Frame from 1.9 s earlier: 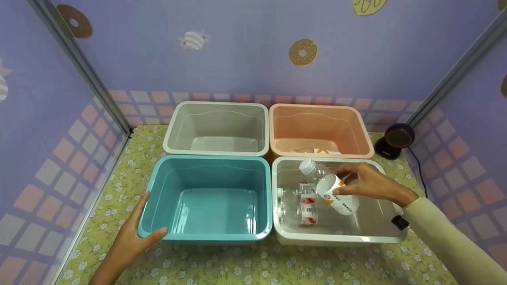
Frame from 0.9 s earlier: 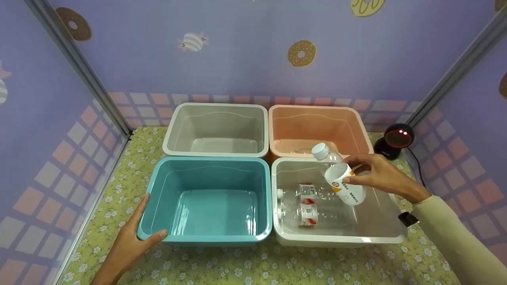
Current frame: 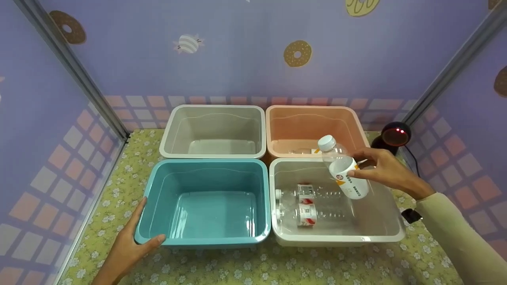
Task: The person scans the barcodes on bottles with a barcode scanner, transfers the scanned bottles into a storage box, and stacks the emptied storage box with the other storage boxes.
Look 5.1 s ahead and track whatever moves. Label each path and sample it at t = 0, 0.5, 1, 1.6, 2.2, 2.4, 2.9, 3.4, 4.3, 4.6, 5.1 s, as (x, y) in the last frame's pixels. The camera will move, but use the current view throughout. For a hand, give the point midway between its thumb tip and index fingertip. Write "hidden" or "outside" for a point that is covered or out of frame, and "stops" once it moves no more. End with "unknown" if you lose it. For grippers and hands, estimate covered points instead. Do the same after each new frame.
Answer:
clear bottle with white and orange label: (344, 168) (351, 165) (359, 160) (372, 155) (385, 147) (390, 145) (401, 143) (409, 141) (409, 145) stops
right hand: (344, 164) (352, 161) (361, 157) (374, 150) (389, 144) (394, 142) (405, 141) (413, 141) (412, 147) stops

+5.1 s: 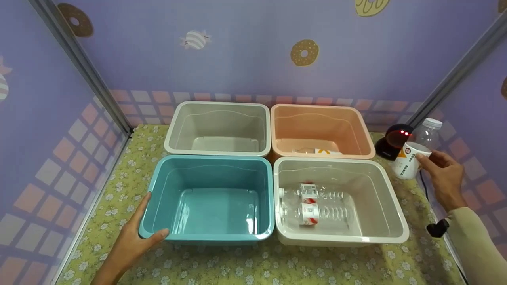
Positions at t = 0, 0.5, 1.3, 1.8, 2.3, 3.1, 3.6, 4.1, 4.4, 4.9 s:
clear bottle with white and orange label: (416, 150) (419, 151) (420, 148) (416, 147) (412, 144) (394, 143) (388, 140) (380, 136) (374, 135) (364, 134)
right hand: (418, 151) (422, 152) (422, 149) (417, 147) (413, 143) (394, 143) (390, 140) (379, 138) (374, 136) (366, 135)

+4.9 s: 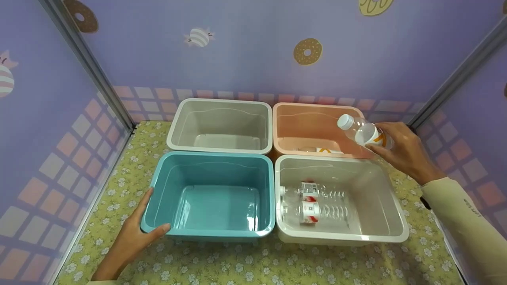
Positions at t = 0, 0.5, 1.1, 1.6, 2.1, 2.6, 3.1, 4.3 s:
clear bottle with white and orange label: (366, 133) (357, 132) (345, 132) (337, 133) (331, 135) (326, 137) (322, 139) (319, 142)
right hand: (368, 134) (360, 134) (348, 133) (340, 134) (334, 134) (329, 138) (323, 139) (320, 141)

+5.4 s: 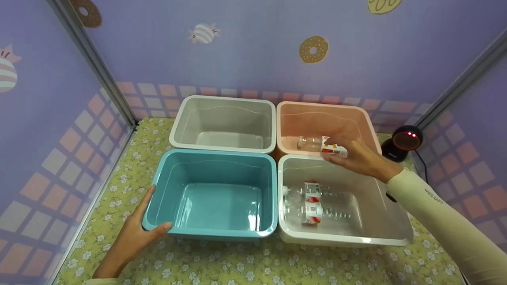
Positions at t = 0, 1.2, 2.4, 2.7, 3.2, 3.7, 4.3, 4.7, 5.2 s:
clear ribbed bottle with red and white label: (318, 211) (318, 211) (318, 211) (318, 211) (317, 212) (317, 215) (317, 210) (318, 203) (321, 194)
right hand: (322, 150) (314, 182) (312, 202) (311, 204) (309, 209) (307, 212) (311, 207) (314, 201) (319, 191)

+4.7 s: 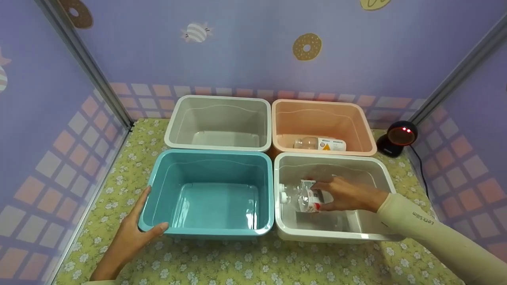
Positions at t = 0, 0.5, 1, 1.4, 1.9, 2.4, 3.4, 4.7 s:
clear ribbed bottle with red and white label: (314, 200) (317, 191) (322, 182) (328, 174) (336, 165) (349, 157) (366, 147) (384, 142)
right hand: (311, 198) (315, 188) (323, 178) (328, 171) (338, 161) (350, 154) (367, 145) (385, 140)

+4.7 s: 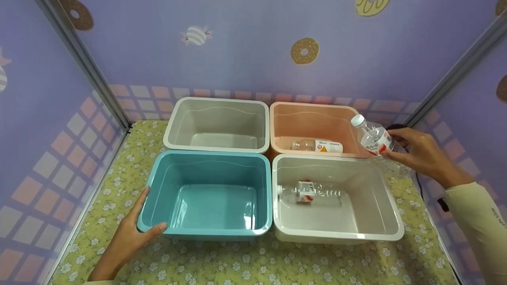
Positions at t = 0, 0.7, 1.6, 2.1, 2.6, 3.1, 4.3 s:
clear ribbed bottle with red and white label: (379, 144) (382, 146) (393, 150) (394, 151) (401, 151) (406, 153) (408, 146)
right hand: (381, 142) (382, 144) (393, 147) (395, 150) (401, 150) (405, 153) (407, 143)

